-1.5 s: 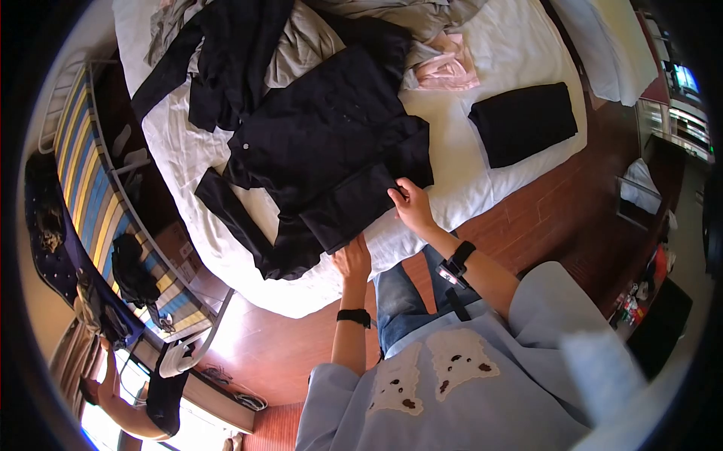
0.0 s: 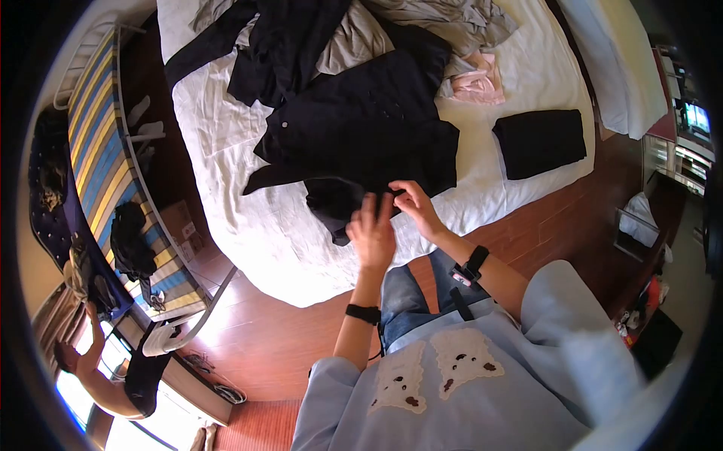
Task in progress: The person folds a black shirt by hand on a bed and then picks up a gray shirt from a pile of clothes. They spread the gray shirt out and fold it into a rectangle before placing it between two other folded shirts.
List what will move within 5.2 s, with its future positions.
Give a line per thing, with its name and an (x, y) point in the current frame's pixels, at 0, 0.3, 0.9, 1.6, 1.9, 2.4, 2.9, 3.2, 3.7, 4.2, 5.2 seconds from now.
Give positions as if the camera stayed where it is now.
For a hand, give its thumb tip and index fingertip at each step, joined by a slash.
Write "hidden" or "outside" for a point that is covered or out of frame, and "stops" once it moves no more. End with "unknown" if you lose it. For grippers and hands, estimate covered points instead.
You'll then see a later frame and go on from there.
left hand: (384, 224)/(382, 199) (392, 245)/(394, 223) (397, 233)/(392, 214) (353, 226)/(346, 212) (355, 222)/(345, 210) (368, 248)/(362, 237) (350, 196)/(347, 187) (345, 196)/(341, 193) (338, 208)/(321, 195) (329, 221)/(315, 217) (346, 235)/(337, 229)
right hand: (396, 202)/(393, 186) (359, 204)/(368, 175) (362, 201)/(356, 169) (432, 163)/(435, 146) (481, 152)/(466, 143) (527, 159)/(522, 151) (483, 154)/(491, 157) (508, 150)/(518, 136) (509, 150)/(497, 151) (507, 152)/(496, 153) (504, 156)/(493, 155)

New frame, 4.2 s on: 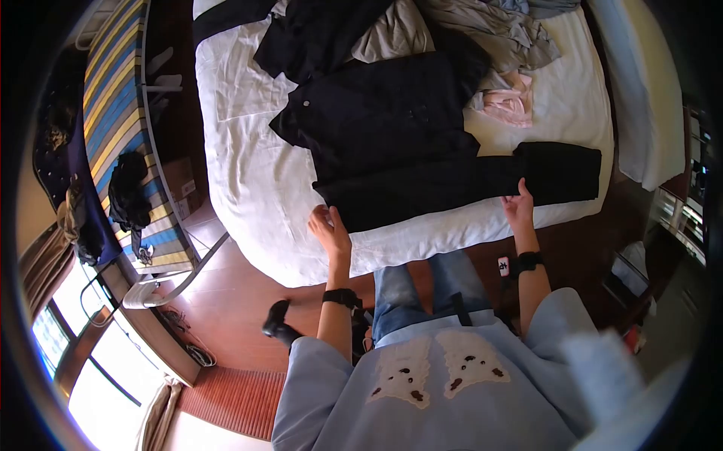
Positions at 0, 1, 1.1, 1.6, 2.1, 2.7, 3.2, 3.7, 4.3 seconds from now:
left hand: (334, 209)/(321, 203) (349, 227)/(341, 219) (345, 228)/(338, 221) (337, 236)/(331, 224) (332, 200)/(328, 205) (321, 179)/(311, 177) (455, 181)/(454, 167) (413, 181)/(409, 180) (409, 190)/(402, 196)
right hand: (524, 178)/(513, 175) (520, 181)/(509, 177) (520, 180)/(508, 178) (512, 178)/(499, 171) (504, 182)/(500, 176) (516, 183)/(513, 179) (515, 187)/(516, 177) (448, 212)/(452, 201) (466, 216)/(478, 188)

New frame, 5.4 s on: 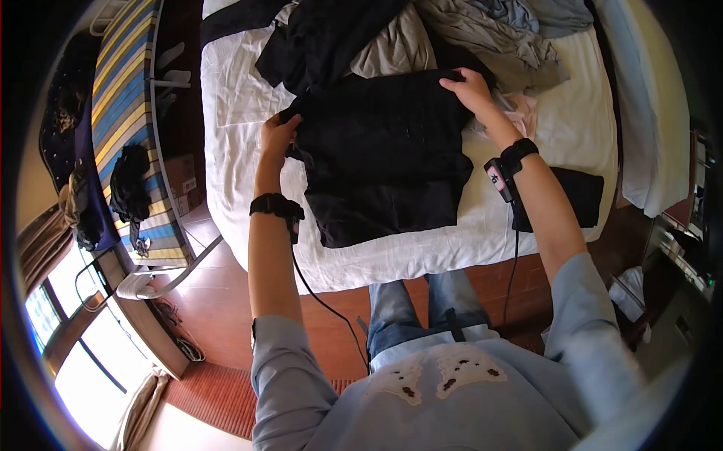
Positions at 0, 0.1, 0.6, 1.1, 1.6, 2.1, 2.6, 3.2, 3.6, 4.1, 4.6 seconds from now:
black button-up shirt: (382, 152) (382, 153) (394, 198) (393, 202) (393, 200) (391, 197) (393, 193) (568, 199) (559, 195) (559, 198) (553, 202)
black shorts: (454, 56) (454, 56) (454, 56) (454, 56) (454, 56) (454, 56) (454, 56) (454, 56) (454, 56) (454, 56) (466, 79)
left hand: (299, 117)/(296, 115) (295, 121)/(294, 119) (313, 244)/(317, 234) (325, 232)/(315, 222) (324, 223)/(320, 219) (318, 201)/(304, 195) (342, 214)/(332, 206) (536, 210)/(527, 190) (533, 213)/(521, 193) (524, 226)/(513, 200) (407, 244)/(404, 237)
right hand: (441, 82)/(451, 72) (447, 85)/(452, 76) (486, 214)/(487, 205) (472, 203)/(476, 194) (467, 197)/(474, 204) (465, 169)/(471, 174) (447, 199)/(451, 186) (605, 215)/(610, 203) (592, 206)/(598, 200) (599, 213)/(611, 202) (460, 129)/(462, 125)

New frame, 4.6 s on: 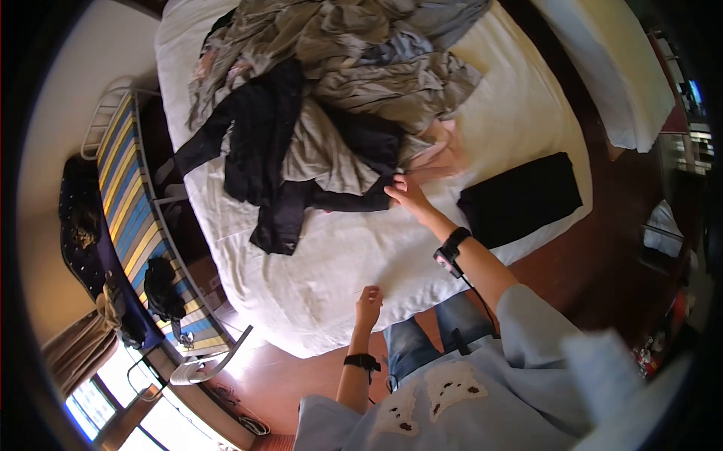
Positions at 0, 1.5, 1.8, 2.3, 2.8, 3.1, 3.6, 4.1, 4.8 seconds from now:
black shorts: (368, 144) outside hidden outside (367, 450) (344, 447) (326, 440) (305, 416) (322, 410)
left hand: (380, 295)/(378, 289) outside/(146, 448) unknown

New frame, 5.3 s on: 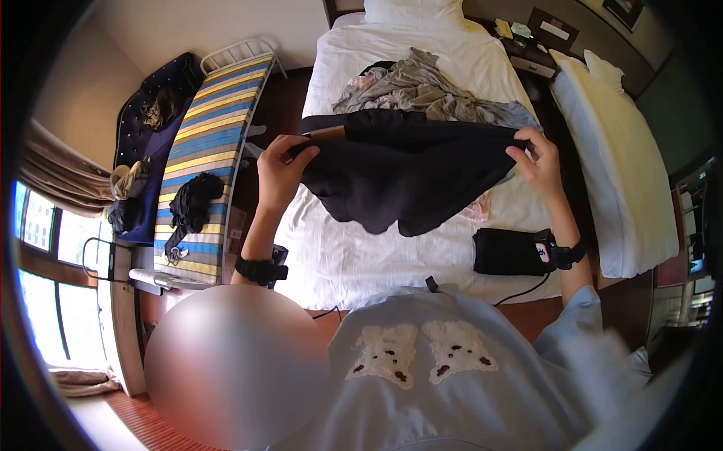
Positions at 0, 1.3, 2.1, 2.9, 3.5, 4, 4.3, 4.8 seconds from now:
black shorts: (407, 169) (452, 200) (418, 216) (432, 211) (439, 217) (451, 197) (440, 195) (431, 199)
left hand: (313, 152)/(308, 145) (418, 181)/(417, 170) (415, 212)/(388, 202) (423, 195)/(427, 181) (430, 183)/(427, 176) (427, 203)/(417, 185) (403, 189)/(382, 181) (432, 173)/(432, 151)
right hand: (509, 147)/(517, 142) (490, 149)/(482, 136) (457, 180)/(451, 169) (459, 187)/(459, 179) (458, 172)/(462, 165) (477, 157)/(477, 136) (490, 156)/(496, 137) (447, 170)/(454, 148)

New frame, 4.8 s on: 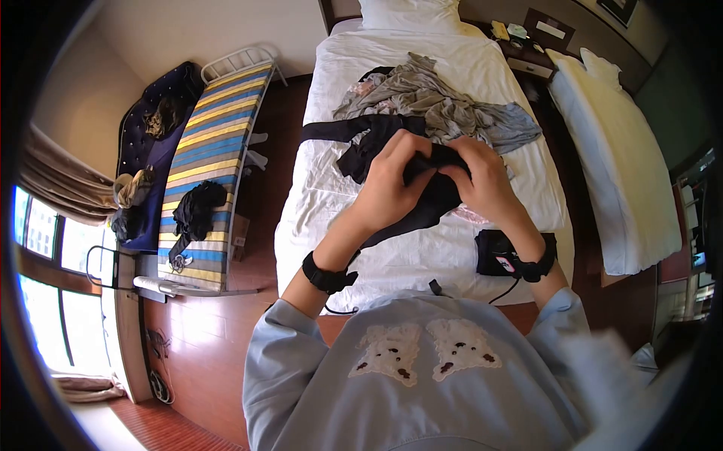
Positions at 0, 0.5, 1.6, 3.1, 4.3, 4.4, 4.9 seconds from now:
black shorts: (429, 197) (416, 187) (424, 196) (412, 261) (410, 255) (406, 253) (413, 249)
left hand: (429, 172)/(429, 151) (364, 208)/(372, 234) (371, 226)/(371, 215) (360, 279)/(353, 282) (363, 269)/(355, 267) (363, 272)/(355, 268) (419, 260)/(426, 250)
right hand: (444, 169)/(451, 147) (439, 145)/(445, 129) (453, 156)/(464, 151) (465, 267)/(476, 266) (455, 260)/(463, 254) (442, 261)/(451, 251) (465, 262)/(472, 259)

